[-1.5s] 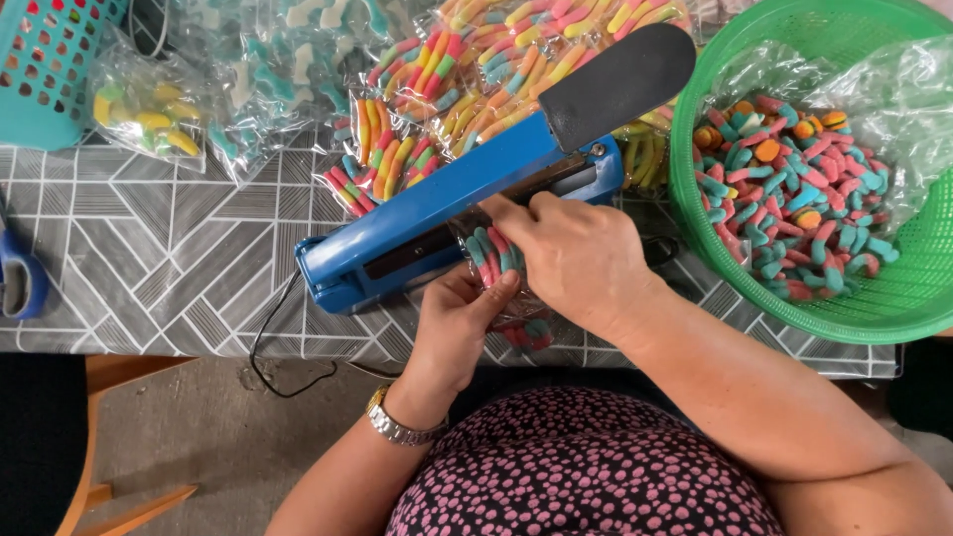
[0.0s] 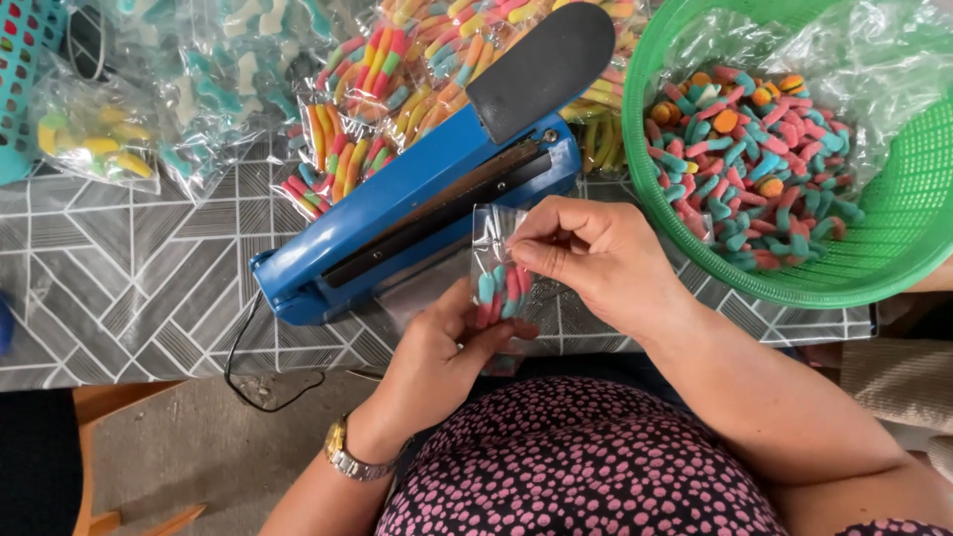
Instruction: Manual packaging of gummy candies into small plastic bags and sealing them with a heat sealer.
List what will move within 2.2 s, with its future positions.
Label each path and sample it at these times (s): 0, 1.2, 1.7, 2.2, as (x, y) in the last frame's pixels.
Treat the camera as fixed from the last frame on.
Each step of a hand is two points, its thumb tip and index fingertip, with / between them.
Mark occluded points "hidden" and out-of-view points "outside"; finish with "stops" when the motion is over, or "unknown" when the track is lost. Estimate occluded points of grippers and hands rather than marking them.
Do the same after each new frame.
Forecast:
clear plastic bag strip of pink and blue gummies: (502, 290) (498, 303) (513, 304) (541, 316)
black-handled scissors: hidden (635, 312) (629, 357) (620, 359)
left hand: (511, 326)/(514, 297) (504, 334)/(512, 260) (512, 337)/(538, 264) (534, 352)/(574, 289)
right hand: (514, 251)/(510, 252) (660, 327)/(640, 276) (632, 399)/(604, 344) (620, 397)/(594, 355)

